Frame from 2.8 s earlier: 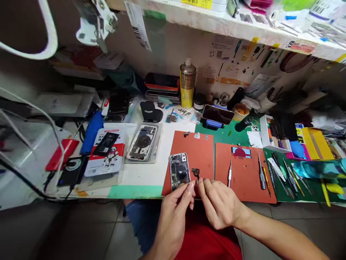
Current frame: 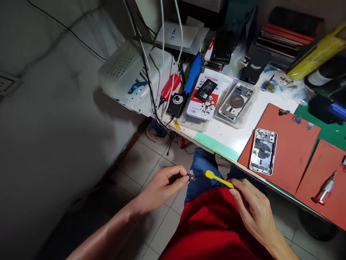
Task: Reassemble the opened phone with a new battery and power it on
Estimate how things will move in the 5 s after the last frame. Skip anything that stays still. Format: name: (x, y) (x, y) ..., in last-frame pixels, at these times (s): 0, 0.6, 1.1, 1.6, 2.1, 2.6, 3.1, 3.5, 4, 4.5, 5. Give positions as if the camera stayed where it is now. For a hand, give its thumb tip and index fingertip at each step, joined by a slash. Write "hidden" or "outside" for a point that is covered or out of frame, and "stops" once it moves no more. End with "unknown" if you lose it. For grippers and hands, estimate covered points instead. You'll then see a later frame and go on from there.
small phone camera module: (191, 175) (191, 183) (190, 182) (189, 181) (187, 180) (188, 183) (183, 186) (181, 183) (181, 179) (178, 182) (178, 182)
yellow toothbrush: (221, 180) (211, 177) (213, 173) (213, 170) (214, 179) (212, 167) (215, 163) (228, 151) (224, 170) (225, 155) (225, 149)
left hand: (191, 178)/(183, 186) (192, 183)/(184, 191) (187, 182)/(179, 190) (186, 180)/(178, 189) (184, 182)/(177, 190) (185, 184)/(178, 191) (182, 183)/(175, 187) (176, 182)/(172, 184) stops
right hand: (232, 190)/(227, 184) (228, 187)/(221, 176) (229, 189)/(223, 177) (229, 189)/(222, 177) (228, 187)/(220, 177) (226, 183)/(219, 172) (223, 180)/(216, 171) (225, 178)/(218, 169) (220, 181)/(212, 173) (220, 180)/(213, 171) (221, 180)/(214, 171)

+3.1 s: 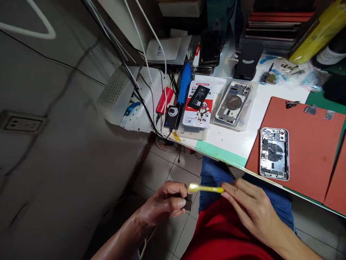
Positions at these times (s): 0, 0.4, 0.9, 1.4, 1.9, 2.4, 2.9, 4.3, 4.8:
small phone camera module: (188, 204) (185, 201) (184, 197) (181, 201) (181, 201) (188, 178) (189, 179) (189, 182) (189, 184)
yellow toothbrush: (208, 188) (214, 175) (206, 202) (210, 182) (210, 176) (222, 181) (213, 184) (205, 191) (206, 189)
left hand: (185, 202)/(181, 205) (179, 201)/(177, 202) (178, 202)/(178, 203) (175, 201)/(176, 202) (177, 202)/(177, 203) (183, 183)/(188, 188) (184, 184)/(188, 190) (185, 186)/(182, 198) (187, 185)/(183, 197)
right hand: (231, 193)/(221, 184) (232, 192)/(222, 183) (227, 196)/(215, 188) (227, 194)/(217, 185) (227, 195)/(217, 185) (242, 198)/(234, 184) (232, 201)/(224, 186) (225, 196)/(218, 187) (227, 197)/(219, 186)

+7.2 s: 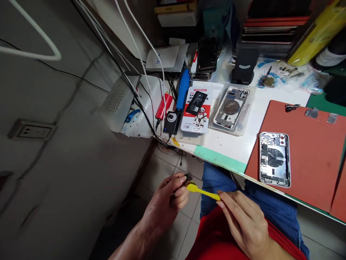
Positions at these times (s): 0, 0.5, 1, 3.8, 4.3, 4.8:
small phone camera module: (188, 178) (188, 178) (186, 180) (226, 168) (244, 171) (259, 192)
yellow toothbrush: (205, 193) (206, 192) (226, 177) outside hidden hidden
left hand: (187, 178)/(180, 184) (185, 179)/(178, 186) (184, 181)/(172, 191) (228, 174)/(220, 177) (231, 176)/(239, 169) (237, 188)/(244, 187)
right hand: (224, 204)/(218, 194) (228, 200)/(221, 188) (235, 195)/(228, 184) outside (251, 191)/(246, 181) (260, 206)/(260, 184)

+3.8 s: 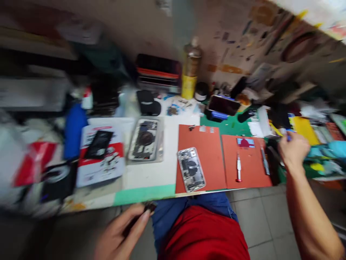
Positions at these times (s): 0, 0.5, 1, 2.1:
small phone camera module: (150, 207) (164, 201) (180, 212) (188, 203)
yellow toothbrush: (276, 131) (272, 138) stops
left hand: (148, 215)/(148, 220) (153, 215)/(159, 202) (167, 219)/(171, 215) (170, 214)/(177, 212)
right hand: (277, 131)/(278, 133) (170, 219)/(168, 209) (175, 231)/(175, 207) (186, 216)/(186, 196)

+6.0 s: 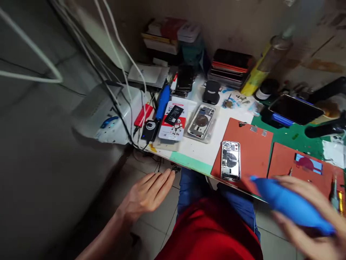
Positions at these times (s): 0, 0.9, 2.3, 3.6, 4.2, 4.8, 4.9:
small phone camera module: (175, 169) (169, 180) (170, 181) (171, 180) (171, 180) (170, 180) (168, 180)
blue rubber air blower: (292, 205) (176, 195) (180, 193) (175, 199) (174, 195) (179, 198) (177, 196)
left hand: (163, 180)/(175, 175) (161, 200)/(167, 190) (160, 204)/(168, 190) (164, 198)/(166, 194) (164, 200)/(166, 195) (160, 202)/(167, 192) (160, 203)/(167, 191)
right hand: (252, 209)/(257, 189) (192, 197)/(189, 183) (195, 195)/(193, 184) (194, 208)/(188, 190) (193, 200)/(186, 188) (197, 204)/(189, 192) (197, 204)/(189, 191)

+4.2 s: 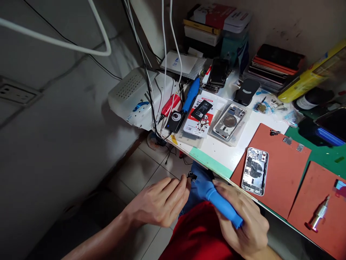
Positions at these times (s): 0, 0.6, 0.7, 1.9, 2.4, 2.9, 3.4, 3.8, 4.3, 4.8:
small phone camera module: (192, 176) (190, 176) (189, 176) hidden (226, 163) (260, 152) (262, 151) (263, 152) (262, 152) (259, 152)
blue rubber air blower: (216, 199) (218, 203) (214, 199) outside outside outside stops
right hand: (218, 204)/(216, 190) (222, 209)/(219, 195) (221, 208)/(218, 194) outside outside (342, 195)/(343, 191) (284, 172)/(280, 166) (281, 169)/(278, 164) (279, 170)/(277, 164) (278, 170)/(277, 164)

